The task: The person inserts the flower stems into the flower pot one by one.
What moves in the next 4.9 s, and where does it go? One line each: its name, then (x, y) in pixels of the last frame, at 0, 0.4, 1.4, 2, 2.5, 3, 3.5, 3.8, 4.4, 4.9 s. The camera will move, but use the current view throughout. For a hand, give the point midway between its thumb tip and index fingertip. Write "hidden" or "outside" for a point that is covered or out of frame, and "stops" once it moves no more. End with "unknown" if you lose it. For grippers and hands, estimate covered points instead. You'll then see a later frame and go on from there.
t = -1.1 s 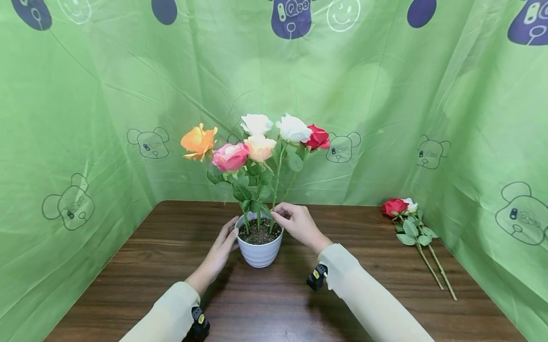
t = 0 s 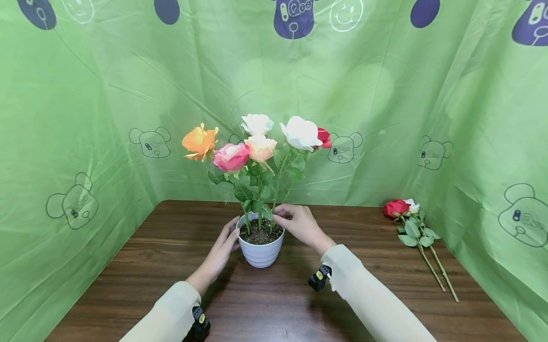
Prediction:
right hand: (270, 218) (271, 218) (271, 215) (283, 215) (318, 223) (365, 234) (407, 243) (419, 249) (426, 257) (425, 264)

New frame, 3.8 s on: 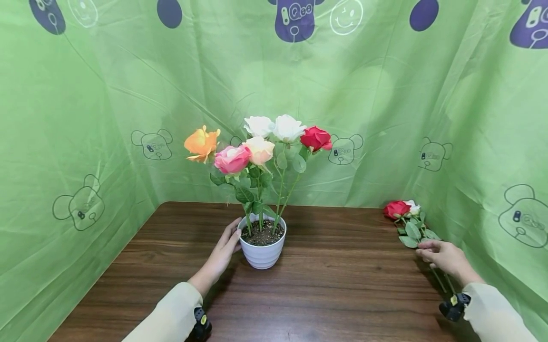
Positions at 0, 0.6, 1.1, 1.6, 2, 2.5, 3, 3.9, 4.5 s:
red rose: (415, 238) (416, 239) (414, 241) (413, 235) (411, 223) (398, 204) (380, 189) (341, 174) (308, 169)
right hand: (420, 250) (428, 258) (426, 265) (425, 259) (417, 251) (399, 237) (378, 224) (333, 211) (298, 207)

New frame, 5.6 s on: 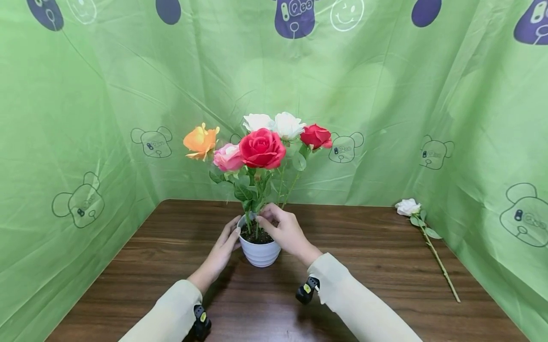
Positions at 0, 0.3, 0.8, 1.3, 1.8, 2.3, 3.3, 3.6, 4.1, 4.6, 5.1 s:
red rose: (259, 183) (256, 187) (249, 189) (253, 191) (247, 193) stops
right hand: (256, 219) (254, 222) (251, 226) (251, 228) (251, 231) (251, 230) (250, 230) (250, 230) (249, 231) (270, 226) (322, 227)

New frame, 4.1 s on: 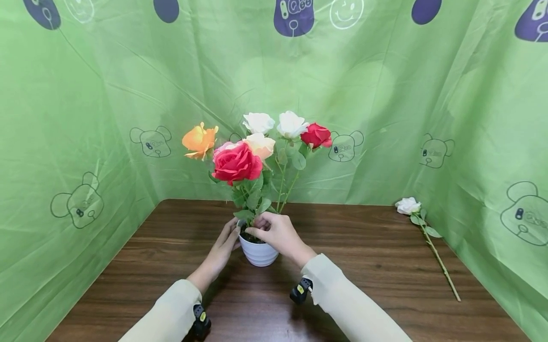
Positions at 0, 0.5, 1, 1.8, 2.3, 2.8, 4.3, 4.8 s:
pale pinkish-white rose: (429, 241) (429, 241) (429, 241) (429, 241) (429, 241) (430, 243) (416, 219) (388, 199)
right hand: (248, 230) (269, 226) (322, 226) (406, 237) (439, 252) (441, 260) (415, 245) (387, 230)

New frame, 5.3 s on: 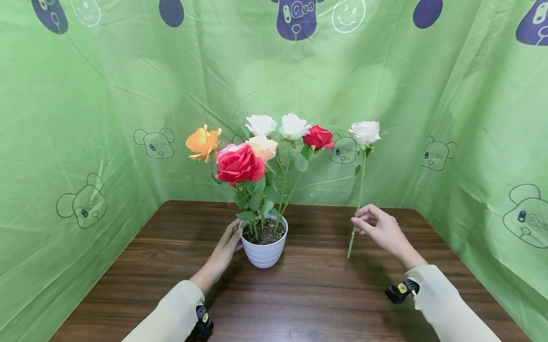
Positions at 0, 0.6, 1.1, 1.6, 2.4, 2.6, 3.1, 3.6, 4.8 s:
pale pinkish-white rose: (361, 181) (322, 162) (301, 155) (289, 162) (270, 169) (271, 171) (272, 174) (275, 177) hidden
right hand: (355, 220) (311, 209) (285, 204) (272, 206) (267, 214) (267, 216) (265, 220) (266, 224) unknown

